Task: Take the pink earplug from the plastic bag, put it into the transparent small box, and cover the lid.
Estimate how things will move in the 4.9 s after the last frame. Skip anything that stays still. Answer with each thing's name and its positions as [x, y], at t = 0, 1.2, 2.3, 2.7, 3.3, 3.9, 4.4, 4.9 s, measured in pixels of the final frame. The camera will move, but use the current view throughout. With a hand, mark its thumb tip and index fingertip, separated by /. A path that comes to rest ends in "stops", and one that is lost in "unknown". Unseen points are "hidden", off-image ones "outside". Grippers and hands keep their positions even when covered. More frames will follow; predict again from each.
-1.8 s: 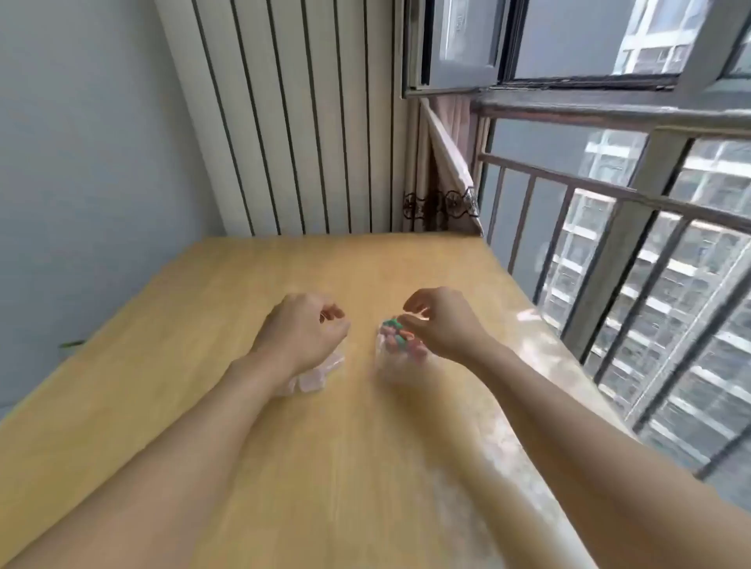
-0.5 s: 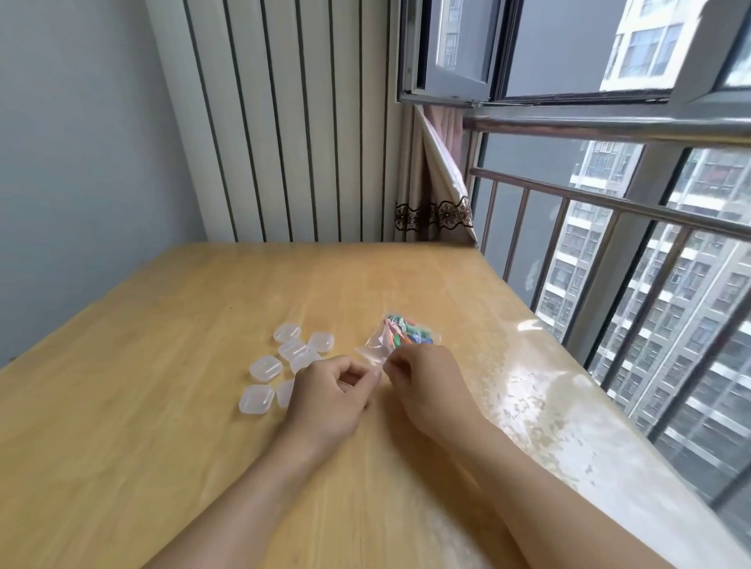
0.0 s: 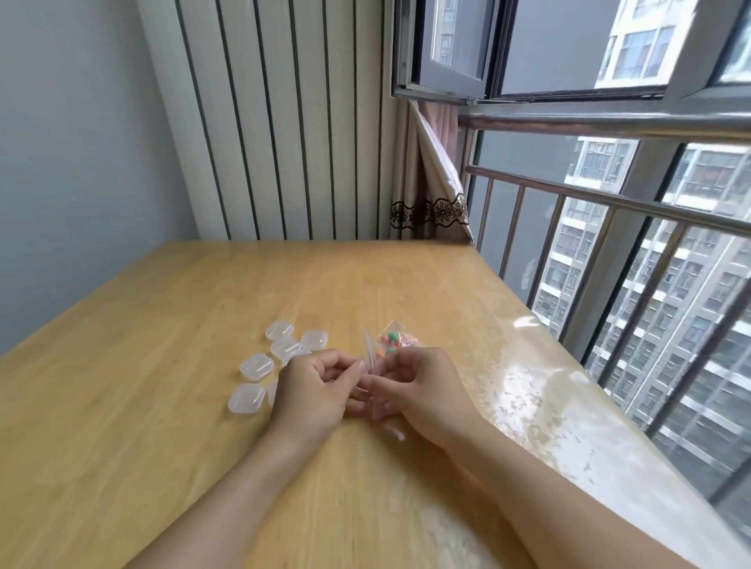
clear plastic bag of colorful earplugs: [391, 351] [378, 353] [402, 358] [401, 369] stops
square transparent hinged box: [297, 354] [297, 354] [297, 354] [297, 354] [297, 360] [329, 330] [380, 363] [374, 357]
left hand: [360, 368]/[369, 374] [366, 378]/[367, 391] [369, 368]/[350, 393] [263, 359]/[255, 367] [273, 359]/[265, 363] [299, 323]/[310, 326] [401, 389]/[381, 327] [393, 387]/[375, 324]
right hand: [362, 380]/[376, 386] [381, 378]/[391, 393] [413, 352]/[404, 342] [296, 431]/[295, 375] [289, 366]/[319, 377] [331, 326]/[353, 347] [380, 345]/[363, 357] [397, 362]/[385, 311]

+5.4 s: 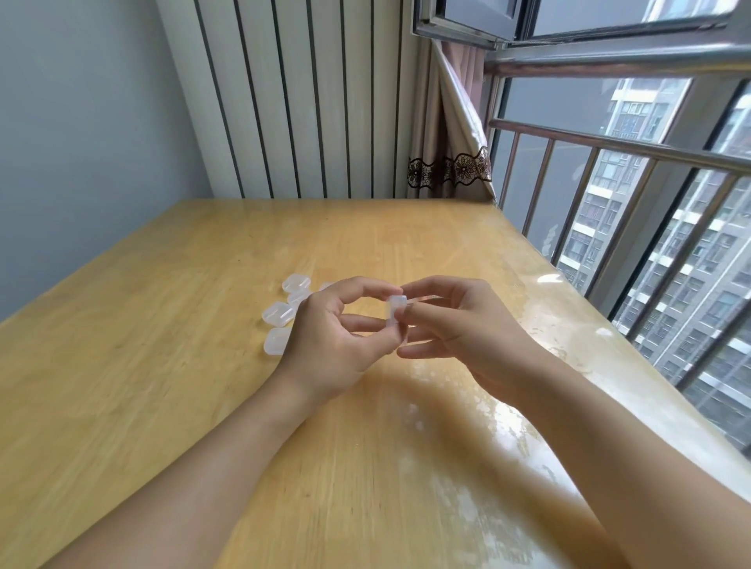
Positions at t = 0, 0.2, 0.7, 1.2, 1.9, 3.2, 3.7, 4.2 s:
clear plastic bag of colorful earplugs: [426, 307] [426, 307] [426, 307] [426, 307] [426, 307] [402, 297] [398, 295] [405, 308]
square transparent hinged box: [397, 311] [399, 318] [394, 318] [401, 326] [395, 371] stops
left hand: [408, 320]/[404, 295] [405, 337]/[406, 306] [372, 316]/[380, 298] [399, 340]/[391, 328] [377, 325]/[366, 300] [408, 323]/[418, 322] [401, 317]/[409, 294] [424, 323]/[417, 310]
right hand: [398, 313]/[393, 305] [400, 319]/[393, 319] [421, 307]/[400, 293] [410, 296]/[420, 278] [442, 322]/[432, 319] [413, 325]/[409, 321] [412, 312]/[408, 307] [426, 329]/[417, 331]

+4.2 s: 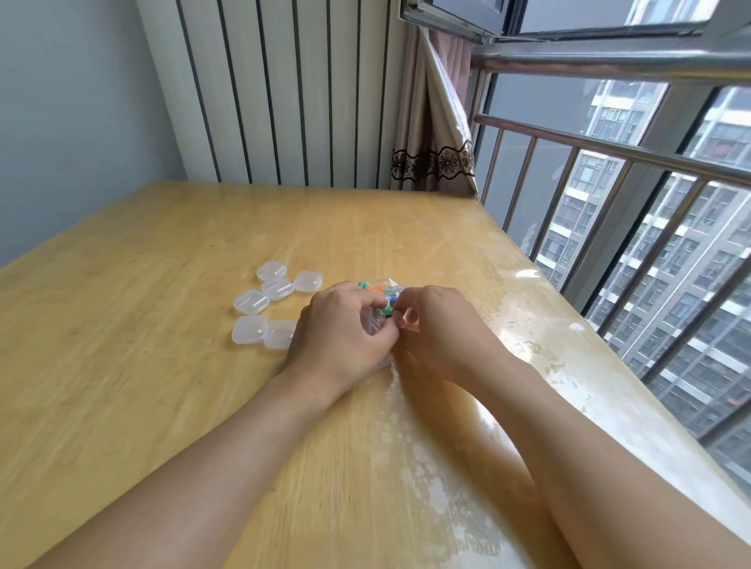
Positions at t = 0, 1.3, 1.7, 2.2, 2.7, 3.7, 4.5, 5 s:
pink earplugs: hidden hidden [401, 311] [368, 329] [369, 337] [365, 345] [361, 350] [361, 350]
left hand: [402, 314]/[395, 302] [383, 321]/[390, 301] [377, 317]/[387, 294] [359, 327]/[343, 319] [357, 345]/[362, 343] [378, 356]/[368, 358] [371, 346]/[370, 335] [362, 349]/[350, 294]
right hand: [404, 321]/[395, 323] [388, 327]/[404, 330] [389, 313]/[399, 310] [375, 335]/[381, 332] [383, 337]/[374, 331] [369, 338]/[375, 351] [391, 335]/[384, 328] [382, 323]/[378, 305]

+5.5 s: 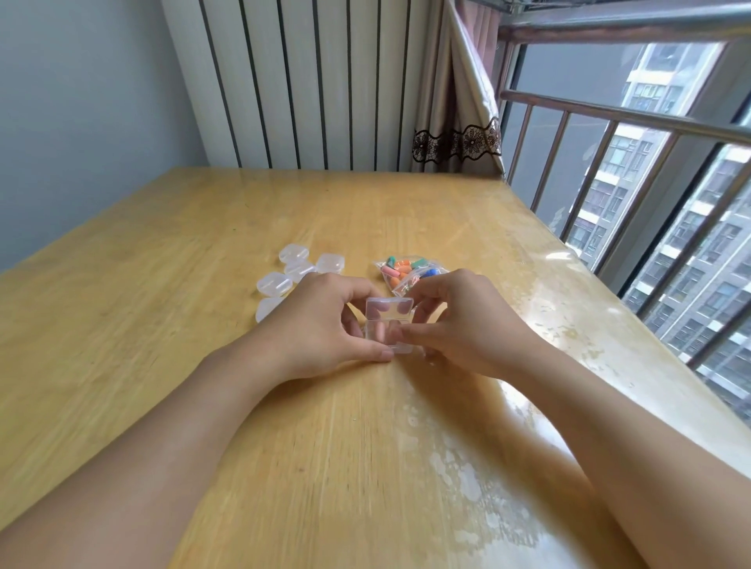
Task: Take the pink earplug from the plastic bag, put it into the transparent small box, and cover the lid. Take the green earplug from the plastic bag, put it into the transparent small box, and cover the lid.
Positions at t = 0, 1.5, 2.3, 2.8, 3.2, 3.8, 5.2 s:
square transparent hinged box: [390, 325] [403, 306] [514, 289] [528, 291] stops
small rounded transparent box: [268, 309] [268, 309] [268, 309] [268, 309] [284, 316] [378, 285] [404, 272]
pink earplugs: [386, 332] hidden hidden [525, 292] stops
left hand: [392, 359]/[388, 323] [394, 312]/[397, 304] [399, 318]/[399, 282] [294, 334]/[298, 298] [308, 323]/[312, 310] [393, 313]/[392, 276] [408, 301]/[397, 267]
right hand: [390, 331]/[405, 317] [396, 312]/[413, 303] [508, 296]/[527, 295] [367, 345]/[379, 352] [374, 335]/[382, 339] [396, 286]/[394, 258] [401, 270]/[393, 286]

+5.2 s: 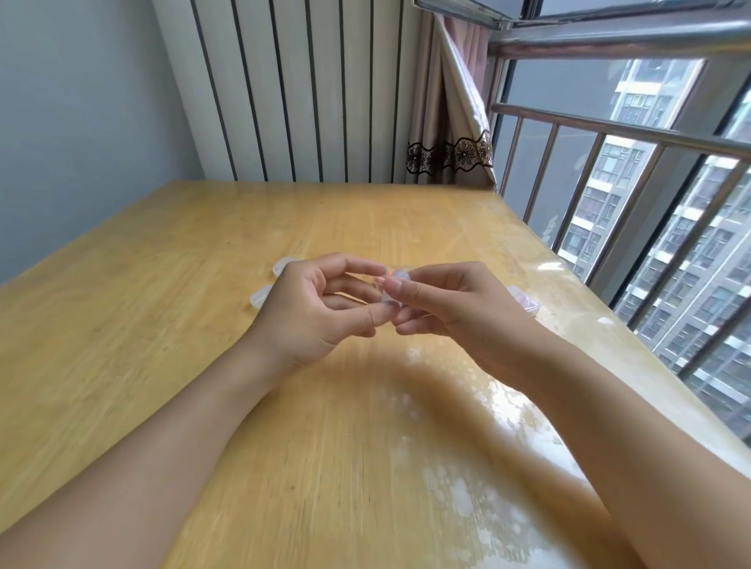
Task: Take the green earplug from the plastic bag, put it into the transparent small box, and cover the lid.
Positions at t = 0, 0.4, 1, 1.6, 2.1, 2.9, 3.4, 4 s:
small rounded transparent box: [394, 287] [393, 297] [389, 325] [368, 345] [368, 345] [368, 345] hidden hidden
left hand: [398, 315]/[388, 282] [392, 318]/[394, 304] [379, 338]/[385, 321] [346, 323]/[372, 312] [400, 338]/[403, 291] [407, 344]/[408, 293] [401, 332]/[392, 307] [399, 337]/[397, 309]
right hand: [391, 285]/[385, 300] [388, 297]/[380, 318] [396, 328]/[386, 313] [469, 271]/[456, 270] [416, 300]/[411, 278] [399, 301]/[397, 293] [394, 303]/[399, 302] [391, 310]/[399, 307]

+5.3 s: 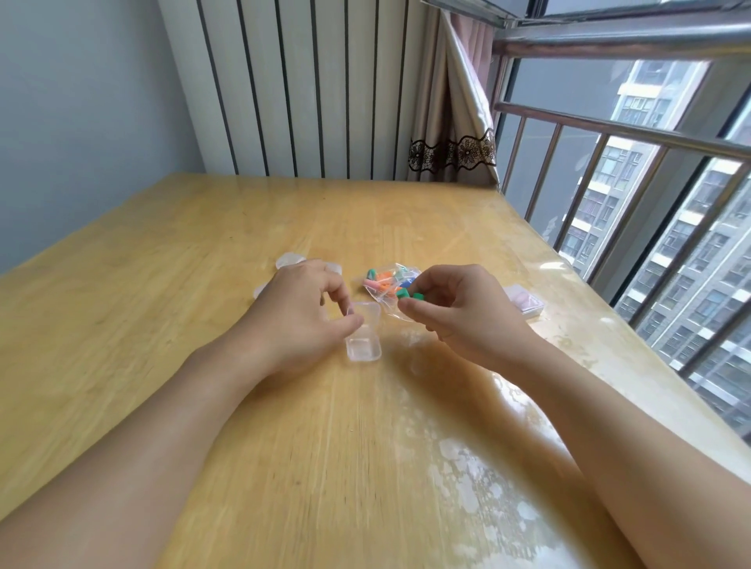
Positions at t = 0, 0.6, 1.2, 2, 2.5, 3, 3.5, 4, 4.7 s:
small rounded transparent box: [364, 334] [380, 303] [394, 305] [394, 318] [393, 305] [385, 298] [397, 296] [404, 289] [409, 303]
green earplugs: [410, 296] [408, 283] [407, 319] [401, 333] [405, 319] [398, 314] [404, 306] [403, 290] [413, 302]
left hand: [360, 318]/[347, 319] [378, 296]/[368, 287] [403, 306]/[395, 293] [398, 321]/[401, 294] [396, 303]/[402, 283] [396, 300]/[396, 277] [402, 290]/[409, 278] [409, 303]/[405, 269] [422, 323]/[405, 279]
right hand: [400, 303]/[409, 310] [405, 290]/[406, 300] [387, 335]/[400, 332] [401, 319]/[413, 311] [403, 305]/[408, 310] [402, 285]/[402, 293] [391, 319]/[391, 288] [402, 301]/[401, 277] [410, 320]/[421, 302]

